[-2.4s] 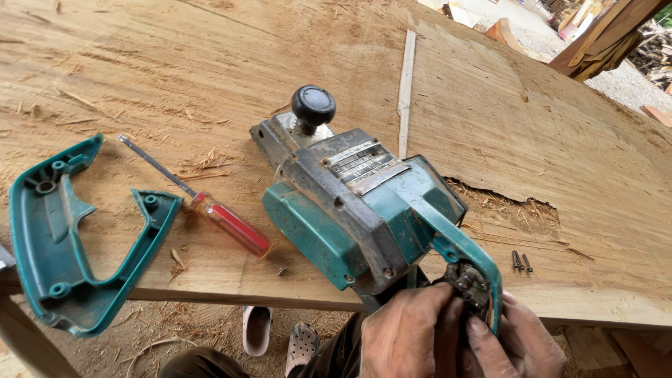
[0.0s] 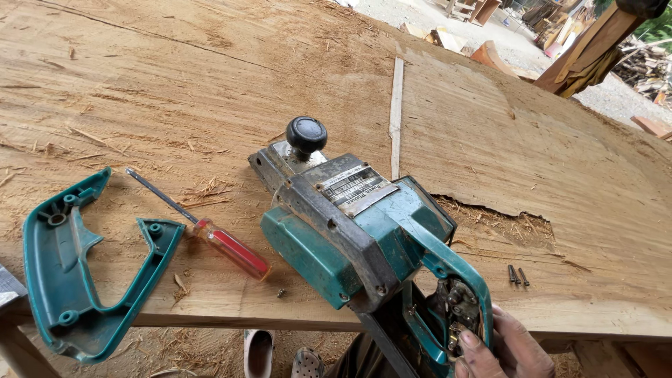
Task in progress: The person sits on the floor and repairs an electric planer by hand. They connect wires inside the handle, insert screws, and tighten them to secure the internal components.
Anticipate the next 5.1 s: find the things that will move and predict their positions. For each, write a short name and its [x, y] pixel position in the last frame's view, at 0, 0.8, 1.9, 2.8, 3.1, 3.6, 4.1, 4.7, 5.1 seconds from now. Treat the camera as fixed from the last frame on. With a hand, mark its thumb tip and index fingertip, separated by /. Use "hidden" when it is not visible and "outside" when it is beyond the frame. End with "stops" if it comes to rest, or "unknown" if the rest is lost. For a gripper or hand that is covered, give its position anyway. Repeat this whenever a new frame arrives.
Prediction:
black trigger switch with wires: [460, 301] [447, 304] [467, 317] [469, 313] stops
left hand: outside/[451, 370] [439, 341]/[440, 317] [449, 345]/[445, 322] [442, 369]/[453, 328] [439, 362]/[450, 322] [443, 369]/[450, 321] [448, 349]/[447, 322] [437, 356]/[440, 319] [437, 366]/[447, 323]
right hand: [470, 337]/[476, 305] [458, 338]/[464, 306] [487, 361]/[498, 334] [477, 371]/[483, 346] [479, 371]/[486, 343] [478, 368]/[483, 342] [473, 365]/[475, 343] [474, 357]/[476, 343] [480, 359]/[479, 343]

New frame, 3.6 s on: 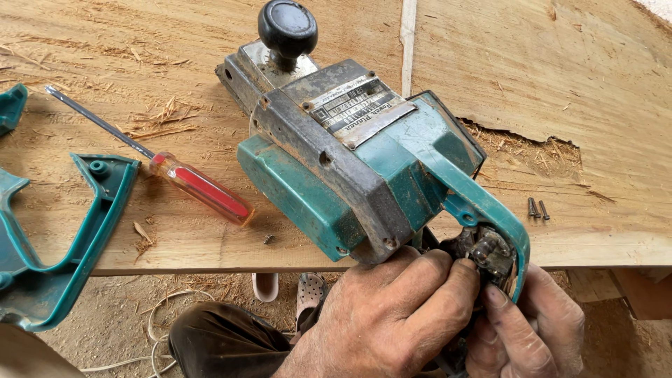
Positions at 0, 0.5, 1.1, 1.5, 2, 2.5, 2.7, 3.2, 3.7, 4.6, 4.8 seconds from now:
black trigger switch with wires: [488, 254] [485, 252] [485, 247] [487, 247] [484, 249] [484, 246] [486, 248] [488, 244] [486, 244] [480, 235] [478, 235]
left hand: [456, 316]/[470, 267] [461, 293]/[464, 267] [446, 298]/[454, 261] [446, 310]/[463, 266] [468, 302]/[472, 275] [468, 292]/[471, 267] [466, 295]/[467, 276] [455, 288]/[456, 272] [466, 289]/[471, 270] [459, 267]/[456, 258] [458, 271]/[455, 256]
right hand: [490, 309]/[501, 284] [485, 305]/[492, 285] [485, 294]/[492, 283] [491, 297]/[495, 284] [482, 299]/[493, 285] [485, 302]/[492, 281] [483, 303]/[492, 282] [496, 285]/[510, 256] [494, 274]/[494, 252] [480, 279]/[498, 253] [476, 284]/[496, 259]

